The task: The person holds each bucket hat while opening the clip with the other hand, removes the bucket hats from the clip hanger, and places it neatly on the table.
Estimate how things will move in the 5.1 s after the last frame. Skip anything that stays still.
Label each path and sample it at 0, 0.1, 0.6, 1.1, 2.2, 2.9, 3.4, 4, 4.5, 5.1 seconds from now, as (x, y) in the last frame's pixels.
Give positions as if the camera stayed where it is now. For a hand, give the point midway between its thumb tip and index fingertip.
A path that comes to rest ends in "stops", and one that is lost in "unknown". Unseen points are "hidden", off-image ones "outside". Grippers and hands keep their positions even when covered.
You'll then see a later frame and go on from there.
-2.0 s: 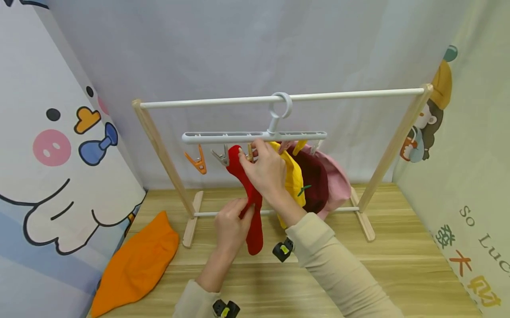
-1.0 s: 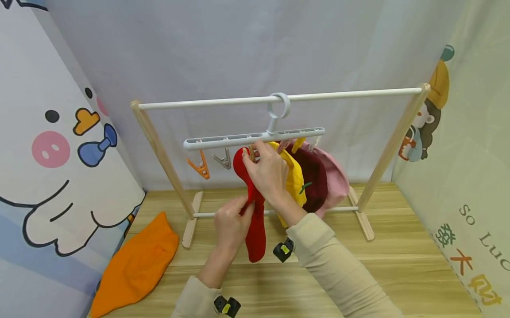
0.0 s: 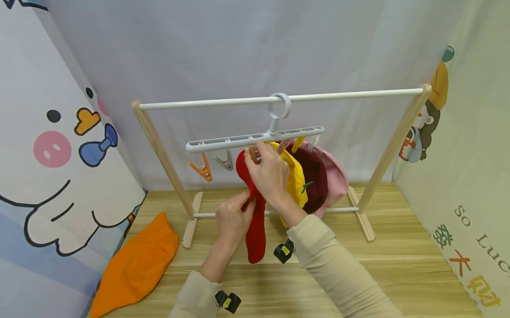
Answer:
red bucket hat: (256, 208) (256, 208) (256, 215) (252, 217) (238, 227) (223, 238) (213, 243) (200, 247) (193, 250) (186, 246)
left hand: (250, 196) (250, 197) (247, 200) (244, 202) (233, 211) (219, 221) (212, 223) (202, 225) (195, 225) (188, 222)

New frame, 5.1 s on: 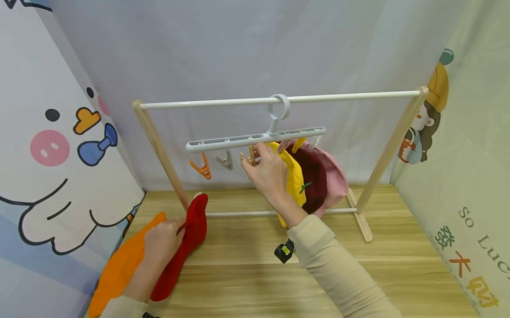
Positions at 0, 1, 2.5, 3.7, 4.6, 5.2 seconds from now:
red bucket hat: (185, 246) (192, 256) (199, 254) (200, 257) (200, 258) (204, 261)
left hand: (187, 222) (198, 235) (221, 257) (226, 265) (227, 266) (226, 261)

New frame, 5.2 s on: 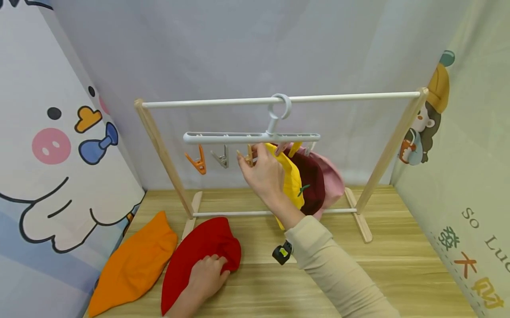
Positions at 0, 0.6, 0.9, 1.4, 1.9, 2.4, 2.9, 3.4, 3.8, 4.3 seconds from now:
left hand: (226, 262) (222, 252) (222, 249) (220, 242) (219, 235) (218, 229) (218, 223) (220, 220) (225, 215) (232, 207)
right hand: (243, 154) (242, 154) (241, 153) (242, 152) (243, 152) (249, 155) (256, 160) (265, 167) (273, 170) (281, 176)

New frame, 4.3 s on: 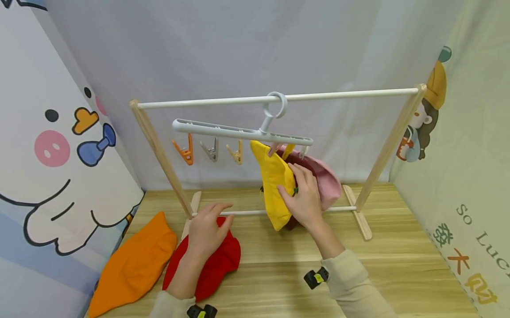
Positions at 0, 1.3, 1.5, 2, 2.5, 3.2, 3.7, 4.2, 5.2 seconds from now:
yellow bucket hat: (274, 185) (274, 185) (274, 185) (276, 185) (277, 186) (278, 188) (280, 192) (281, 196) (284, 202)
left hand: (231, 207) (249, 202) (250, 201) (252, 198) (256, 192) (257, 190) (258, 187) (261, 177) (270, 162)
right hand: (279, 175) (284, 184) (284, 186) (282, 190) (283, 192) (287, 193) (288, 195) (289, 198) (291, 205)

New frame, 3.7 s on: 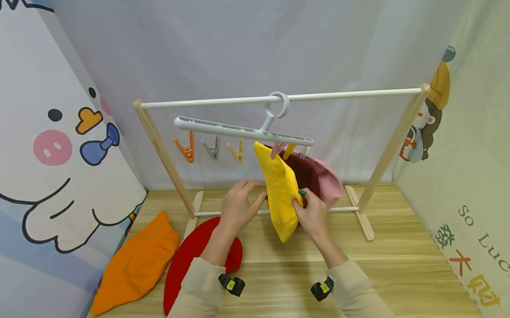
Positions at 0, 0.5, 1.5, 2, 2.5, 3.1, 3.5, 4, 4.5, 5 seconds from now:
yellow bucket hat: (280, 192) (282, 196) (284, 203) (283, 207) (283, 210) (282, 212) (282, 213) (282, 213) (285, 213) (286, 213)
left hand: (260, 187) (262, 177) (272, 162) (276, 158) stops
right hand: (290, 195) (291, 198) (292, 205) (291, 207) (290, 209) (287, 212) (285, 214) (287, 215) (290, 215) (293, 214)

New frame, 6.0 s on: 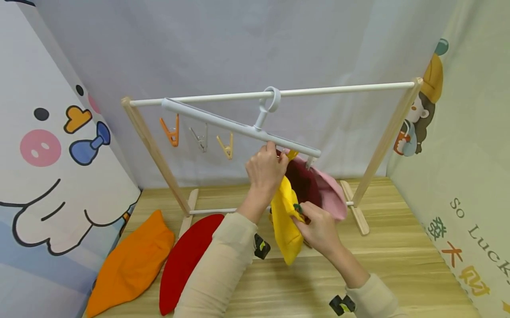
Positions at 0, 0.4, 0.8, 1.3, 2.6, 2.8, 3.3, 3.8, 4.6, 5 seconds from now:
yellow bucket hat: (285, 215) (286, 216) (287, 221) (282, 228) (270, 249) (270, 251) (267, 257) (265, 260) stops
right hand: (291, 212) (292, 212) (292, 213) (292, 218) (277, 233) (277, 235) (275, 238) (275, 240) (279, 243) (281, 246)

